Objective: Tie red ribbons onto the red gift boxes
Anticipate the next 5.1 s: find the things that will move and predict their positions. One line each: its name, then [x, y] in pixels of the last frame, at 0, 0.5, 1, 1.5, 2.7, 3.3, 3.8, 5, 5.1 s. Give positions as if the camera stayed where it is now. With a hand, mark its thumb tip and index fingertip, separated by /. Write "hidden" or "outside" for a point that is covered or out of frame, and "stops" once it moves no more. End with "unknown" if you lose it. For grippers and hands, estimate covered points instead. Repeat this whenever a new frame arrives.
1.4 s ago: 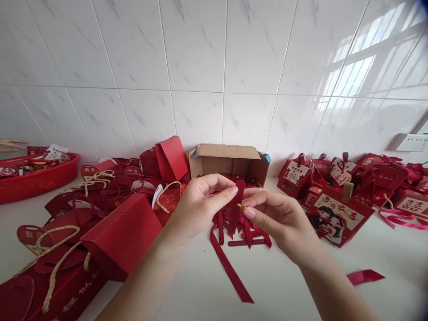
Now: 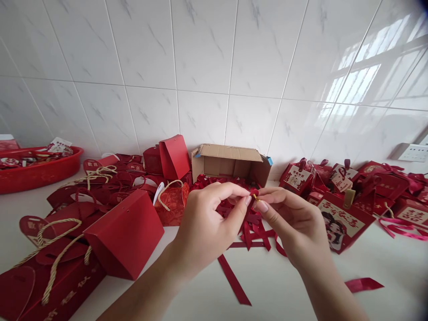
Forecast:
small gold fastener: [255, 197] [254, 197] [258, 199] hidden hidden [306, 218] [285, 215] [292, 207] [291, 205]
dark red handle strip: [247, 201] [250, 201] [253, 204] [252, 210] outside [325, 248] hidden hidden hidden
plain red gift box: [125, 233] [125, 233] [125, 233] [125, 233] [195, 265] [277, 249] [274, 237] [284, 225] [284, 225]
left hand: [248, 198]/[255, 203] [249, 200]/[256, 203] [249, 201]/[256, 206] [236, 208]/[234, 192] [185, 241]/[188, 234] [262, 198]/[269, 198] [263, 212]/[276, 204] [268, 222]/[285, 211] [275, 230]/[286, 209]
right hand: [258, 206]/[258, 208] [258, 208]/[259, 210] [260, 205]/[263, 206] [268, 205]/[271, 201] unknown

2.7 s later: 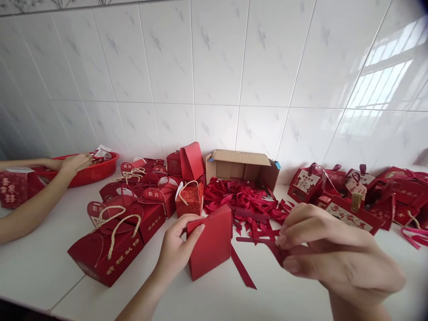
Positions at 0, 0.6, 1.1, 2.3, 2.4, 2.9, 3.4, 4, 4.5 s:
small gold fastener: hidden [287, 200] [275, 200] [280, 195] [280, 194] [275, 192] [252, 206] [257, 203] [261, 200]
dark red handle strip: [278, 252] [292, 215] hidden hidden hidden [248, 202] [224, 192] [245, 233] [251, 214]
plain red gift box: [210, 242] [263, 212] [264, 209] [271, 202] [271, 203] [267, 204] [255, 204] [256, 200] [266, 199]
left hand: [203, 224]/[205, 219] [256, 185]/[260, 185] [258, 196]/[266, 190] [262, 203]/[271, 194] [267, 209]/[273, 193] [242, 205]/[237, 200] [208, 174]/[203, 172] [256, 211]/[260, 213] [248, 212]/[273, 194]
right hand: [302, 264]/[286, 273] [285, 208]/[289, 217] [273, 201]/[275, 202] [280, 196]/[295, 179] [280, 195]/[293, 185] [278, 193]/[293, 190] [258, 211]/[269, 204] [259, 221]/[271, 214] [266, 211]/[281, 204]

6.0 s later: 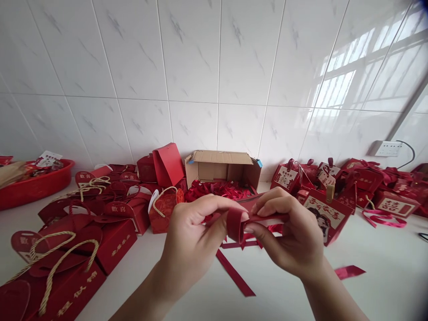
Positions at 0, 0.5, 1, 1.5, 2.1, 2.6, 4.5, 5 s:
small gold fastener: hidden hidden hidden hidden [243, 208] [234, 209] hidden hidden
dark red handle strip: [235, 225] [238, 237] [251, 249] [236, 218] [234, 199] [228, 191] hidden hidden
plain red gift box: [251, 214] [254, 207] [258, 206] [252, 210] [246, 223] [234, 255] hidden [359, 210]
left hand: [239, 212]/[251, 218] [244, 229]/[260, 229] [242, 242]/[270, 233] [236, 213]/[233, 196] [243, 203]/[232, 185] [234, 192]/[232, 195] [150, 165]/[143, 158] [169, 159]/[156, 154]
right hand: [249, 223]/[262, 222] [256, 223]/[275, 223] [266, 225]/[287, 238] [254, 217]/[269, 221] [248, 208]/[268, 213] [242, 205]/[241, 196] unknown

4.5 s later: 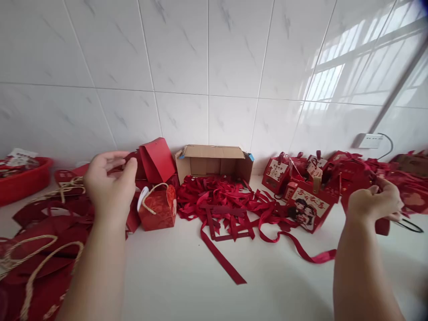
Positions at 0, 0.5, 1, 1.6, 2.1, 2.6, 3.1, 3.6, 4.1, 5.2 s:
plain red gift box: [157, 160] [160, 159] [207, 149] [191, 248] [167, 261] [171, 266] [167, 267] [159, 275] [158, 280] [159, 283]
bunch of red ribbons: [221, 198] [221, 198] [221, 198] [221, 198] [221, 198] [215, 196] [220, 178] [201, 173] [214, 200] [206, 188]
left hand: [134, 163]/[126, 155] [157, 155]/[142, 151] [183, 145]/[149, 111] [170, 234]/[166, 212] unknown

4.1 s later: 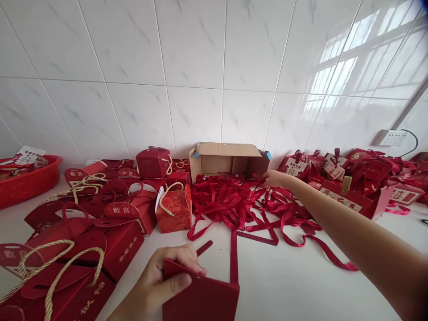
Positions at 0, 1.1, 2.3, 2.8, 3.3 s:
plain red gift box: [201, 296] [203, 300] [203, 306] stops
bunch of red ribbons: [231, 199] [223, 187] [234, 185] [241, 176] [252, 155]
left hand: [186, 278]/[193, 275] [191, 285]/[199, 279] stops
right hand: [258, 177]/[258, 178] [224, 172]/[223, 167] [236, 167]/[233, 165] [243, 152]/[240, 151] [252, 127]/[252, 125]

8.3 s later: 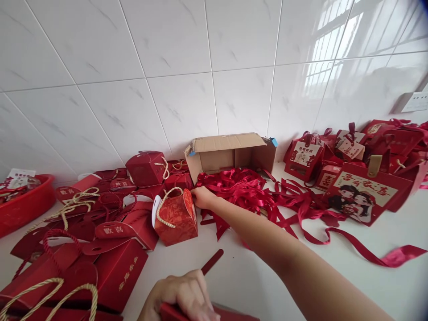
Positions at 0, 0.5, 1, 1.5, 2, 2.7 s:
bunch of red ribbons: [241, 192] [241, 192] [241, 192] [241, 192] [242, 194] [242, 201]
right hand: [187, 205]/[189, 199] [190, 203]/[190, 199] [199, 196]/[199, 193] [201, 208]/[207, 210] [224, 208]/[210, 191] [252, 189]/[239, 169]

